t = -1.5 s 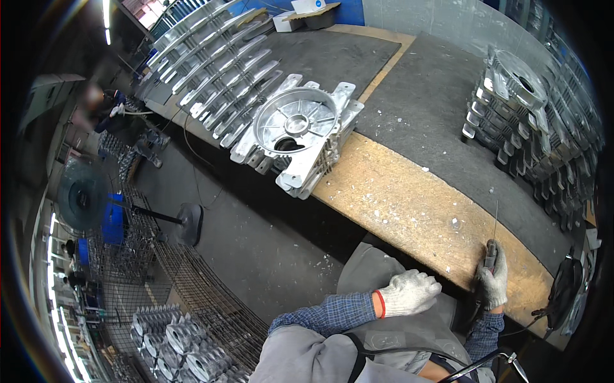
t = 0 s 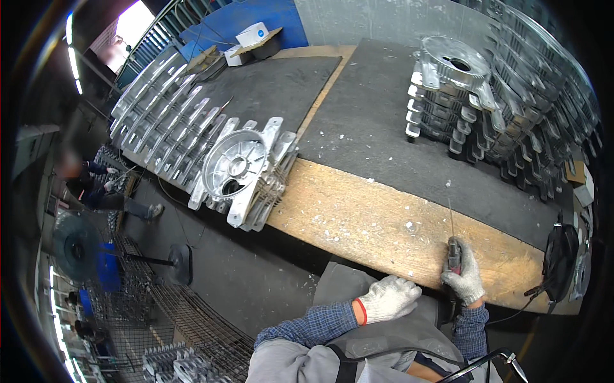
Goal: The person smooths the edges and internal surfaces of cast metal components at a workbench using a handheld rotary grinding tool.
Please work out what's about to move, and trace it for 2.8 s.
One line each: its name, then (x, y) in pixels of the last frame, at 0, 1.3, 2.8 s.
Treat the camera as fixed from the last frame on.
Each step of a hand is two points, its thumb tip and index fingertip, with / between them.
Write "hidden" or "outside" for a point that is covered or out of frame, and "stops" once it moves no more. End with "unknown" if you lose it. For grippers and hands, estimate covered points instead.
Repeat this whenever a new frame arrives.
handheld rotary grinding tool: (454, 258) (456, 260) (476, 253)
left hand: (413, 306)/(413, 294) (413, 301)/(410, 292) (399, 308)/(398, 297)
right hand: (443, 276)/(454, 240) (446, 275)/(456, 240) (465, 264)/(480, 232)

